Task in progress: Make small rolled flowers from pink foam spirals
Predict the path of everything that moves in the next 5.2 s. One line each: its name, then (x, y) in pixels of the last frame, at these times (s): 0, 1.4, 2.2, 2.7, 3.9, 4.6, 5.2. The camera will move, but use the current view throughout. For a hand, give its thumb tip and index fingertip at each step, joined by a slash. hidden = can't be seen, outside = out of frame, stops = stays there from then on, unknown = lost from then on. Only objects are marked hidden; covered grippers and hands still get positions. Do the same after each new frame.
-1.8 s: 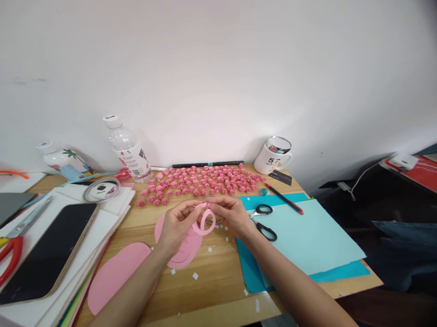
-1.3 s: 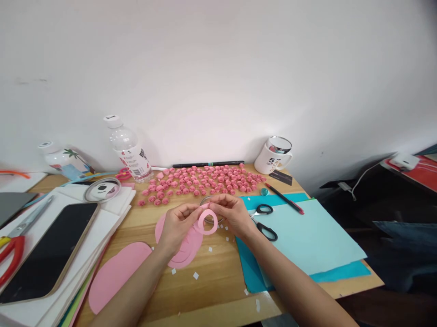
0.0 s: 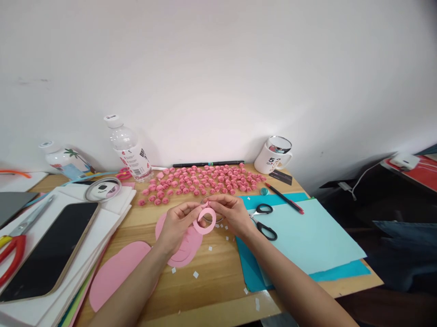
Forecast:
pink foam spiral: (205, 218) (206, 216) (210, 217) (210, 218) (209, 213) (205, 218) (206, 209)
left hand: (204, 209)/(206, 207) (203, 210)/(206, 206) (206, 212)/(207, 210) (207, 213)/(209, 209) (206, 212)/(208, 208) (206, 212)/(206, 220) (198, 205)/(196, 208)
right hand: (212, 204)/(209, 201) (211, 203)/(207, 201) (211, 204)/(211, 202) (211, 207)/(213, 205) (211, 203)/(207, 200) (204, 220)/(213, 211) (204, 219)/(207, 209)

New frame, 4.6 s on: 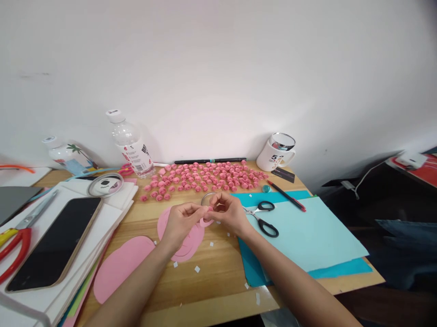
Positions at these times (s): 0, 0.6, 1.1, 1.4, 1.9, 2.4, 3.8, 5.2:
pink foam spiral: (206, 214) (208, 205) (204, 207) (206, 213) (200, 208) (202, 208) (204, 206) (205, 206)
left hand: (208, 209)/(207, 216) (200, 202)/(198, 205) (211, 214)/(208, 208) (214, 217)/(211, 215) (200, 202)/(198, 204) (202, 203)/(199, 201) (206, 206)/(204, 207) (204, 207)/(205, 206)
right hand: (205, 215)/(214, 208) (205, 215)/(209, 205) (212, 203)/(216, 190) (209, 211)/(211, 197) (204, 212)/(208, 208) (207, 209)/(210, 200) (207, 210)/(207, 203) (206, 209)/(204, 205)

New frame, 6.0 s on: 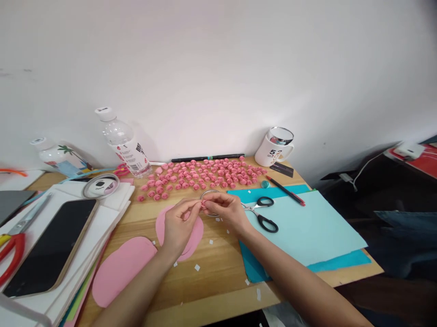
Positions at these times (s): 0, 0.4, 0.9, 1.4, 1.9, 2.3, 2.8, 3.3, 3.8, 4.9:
pink foam spiral: (203, 205) (203, 206) (203, 204) (204, 203) (203, 204) (204, 205) (201, 206) (199, 206) (190, 198) (173, 193)
thin roll of double-sided tape: (213, 203) (213, 203) (213, 203) (213, 203) (213, 203) (213, 203) (213, 203) (212, 205) (198, 214) (185, 205)
left hand: (200, 206)/(205, 205) (200, 207)/(203, 205) (201, 208)/(206, 204) (203, 209)/(205, 206) (204, 208)/(208, 208) (204, 207)/(203, 204) (205, 212)/(205, 204) (200, 206)/(198, 203) (188, 200)/(190, 199) (173, 199)/(174, 196)
right hand: (206, 204)/(205, 200) (206, 204)/(205, 200) (207, 204)/(205, 200) (208, 202)/(207, 199) (207, 205)/(205, 201) (206, 207)/(205, 202) (205, 211)/(202, 209) (207, 206)/(205, 203) (211, 216)/(206, 218) (245, 208)/(234, 190)

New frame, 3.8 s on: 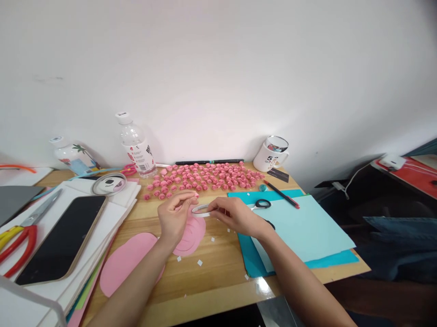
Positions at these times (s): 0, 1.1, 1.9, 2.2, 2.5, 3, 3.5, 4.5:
pink foam spiral: (196, 195) (181, 190) (183, 191) (183, 191) (183, 191) (184, 193) (186, 193) (199, 203)
black-handled scissors: (260, 210) hidden (260, 210) (231, 230) (213, 233) (210, 226) (209, 223) (249, 219)
thin roll of double-sided tape: (201, 212) (190, 203) (191, 204) (191, 205) (191, 205) (193, 206) (194, 208) (199, 216)
left hand: (194, 197)/(196, 196) (181, 195)/(181, 193) (182, 195)/(183, 194) (183, 196)/(183, 194) (182, 196)/(183, 193) (184, 197)/(184, 194) (186, 199)/(186, 195) (198, 206)/(205, 206)
right hand: (214, 213)/(210, 214) (245, 205)/(236, 188) (263, 220)/(256, 204) (234, 259)/(223, 211) (204, 239)/(206, 218) (203, 230)/(210, 212) (202, 227)/(209, 213) (259, 222)/(245, 207)

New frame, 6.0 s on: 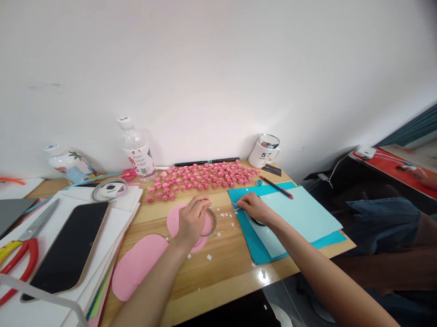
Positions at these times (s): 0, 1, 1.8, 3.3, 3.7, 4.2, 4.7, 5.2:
left hand: (208, 204)/(214, 205) (206, 200)/(203, 197) (205, 198)/(202, 196) (206, 197)/(204, 197) stops
right hand: (237, 201)/(245, 211) (211, 200)/(209, 207) (209, 198)/(212, 206) (211, 200)/(210, 200) (208, 202)/(212, 202) (208, 202)/(212, 201) (210, 200)/(209, 205) (210, 200)/(206, 202)

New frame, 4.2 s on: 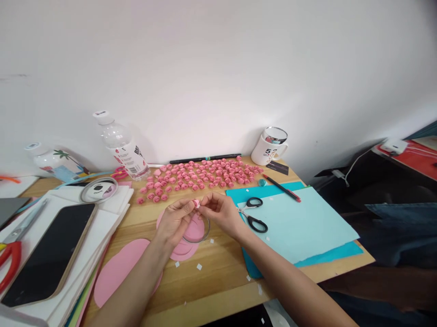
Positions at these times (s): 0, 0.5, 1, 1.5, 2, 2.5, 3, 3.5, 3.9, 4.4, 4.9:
right hand: (197, 209)/(203, 207) (200, 207)/(200, 210) (199, 206)/(197, 208) (200, 207)/(198, 210) (201, 205)/(199, 211) (213, 199)/(209, 197) (205, 206)/(201, 207) (205, 206)/(202, 209) (206, 206)/(203, 209) (204, 201)/(204, 202) (201, 205)/(200, 202)

